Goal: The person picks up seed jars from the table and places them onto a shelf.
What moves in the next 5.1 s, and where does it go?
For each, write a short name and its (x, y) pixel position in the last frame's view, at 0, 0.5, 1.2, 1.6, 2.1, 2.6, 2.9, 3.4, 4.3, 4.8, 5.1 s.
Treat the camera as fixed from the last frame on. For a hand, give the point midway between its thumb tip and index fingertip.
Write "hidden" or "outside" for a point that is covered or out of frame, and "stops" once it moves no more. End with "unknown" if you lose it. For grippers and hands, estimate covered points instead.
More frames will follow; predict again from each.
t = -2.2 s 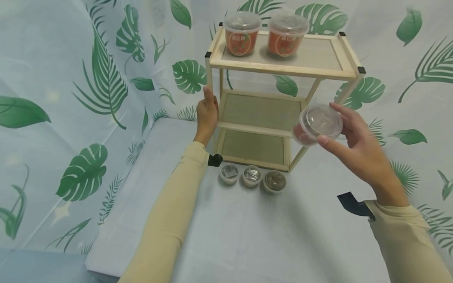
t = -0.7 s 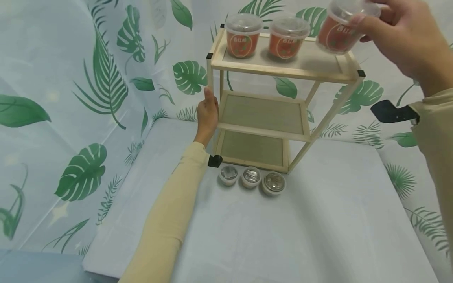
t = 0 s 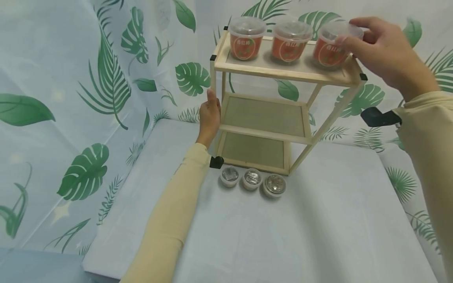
right hand: (353, 33) (350, 34) (366, 32) (375, 44) (381, 59) (361, 94) (344, 115) (317, 141) (294, 171) (289, 179) (286, 182)

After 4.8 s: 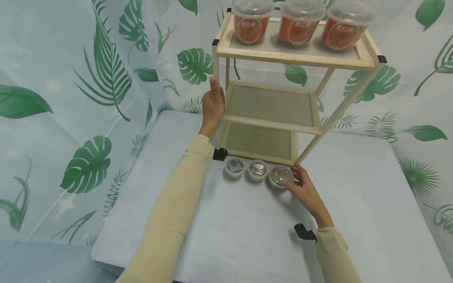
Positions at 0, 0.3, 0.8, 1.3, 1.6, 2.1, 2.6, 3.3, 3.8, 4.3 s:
wide clear seed jar with yellowish label: (280, 178) (281, 177) (281, 177) (281, 176) (283, 176) (285, 174) (284, 162) (281, 145) (271, 125) (255, 98)
right hand: (296, 172) (293, 174) (291, 176) (291, 176) (292, 175) (296, 171) (293, 161) (291, 145) (280, 122) (264, 96)

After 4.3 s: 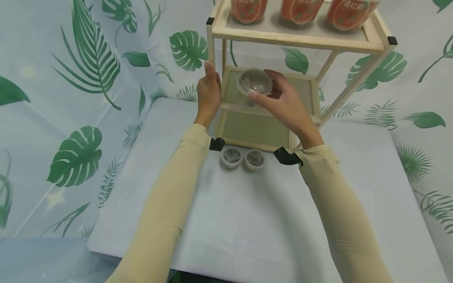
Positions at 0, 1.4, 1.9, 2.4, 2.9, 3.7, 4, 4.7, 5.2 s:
wide clear seed jar with yellowish label: (254, 86) (240, 79) stops
right hand: (264, 84) (247, 72) (247, 74) (253, 73) (261, 72) (275, 96) (273, 110) (270, 140) (268, 150)

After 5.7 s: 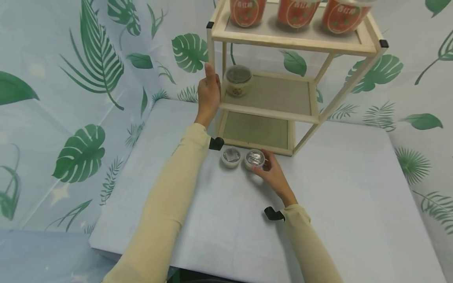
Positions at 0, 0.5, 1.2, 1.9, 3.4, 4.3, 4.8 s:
small clear seed jar with orange-yellow label: (255, 160) (255, 160) (255, 160) (256, 158) (280, 99) (271, 71) (268, 80)
right hand: (264, 158) (263, 159) (263, 159) (266, 156) (287, 97) (280, 67) (277, 75)

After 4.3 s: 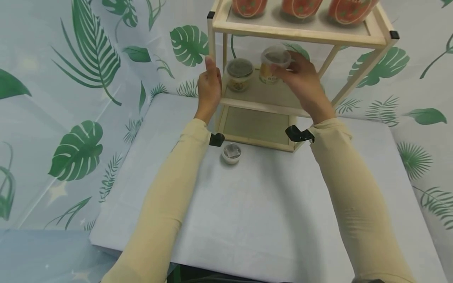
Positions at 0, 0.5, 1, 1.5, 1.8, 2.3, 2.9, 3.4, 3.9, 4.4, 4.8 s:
small clear seed jar with orange-yellow label: (274, 64) (270, 74) (269, 78) stops
right hand: (283, 61) (280, 69) (278, 72) (278, 75) (280, 75) (287, 77) (290, 86) (279, 103) (274, 116) (264, 132) (257, 143)

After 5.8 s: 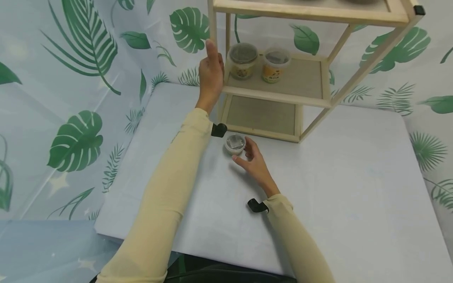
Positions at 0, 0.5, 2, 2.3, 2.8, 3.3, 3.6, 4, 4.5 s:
small clear seed jar with pale label: (235, 145) (236, 144) (243, 145) (252, 145) (266, 139) (277, 132) (285, 125) (298, 104) (307, 80)
right hand: (247, 147) (245, 145) (250, 145) (258, 143) (273, 138) (282, 130) (291, 122) (305, 101) (316, 77)

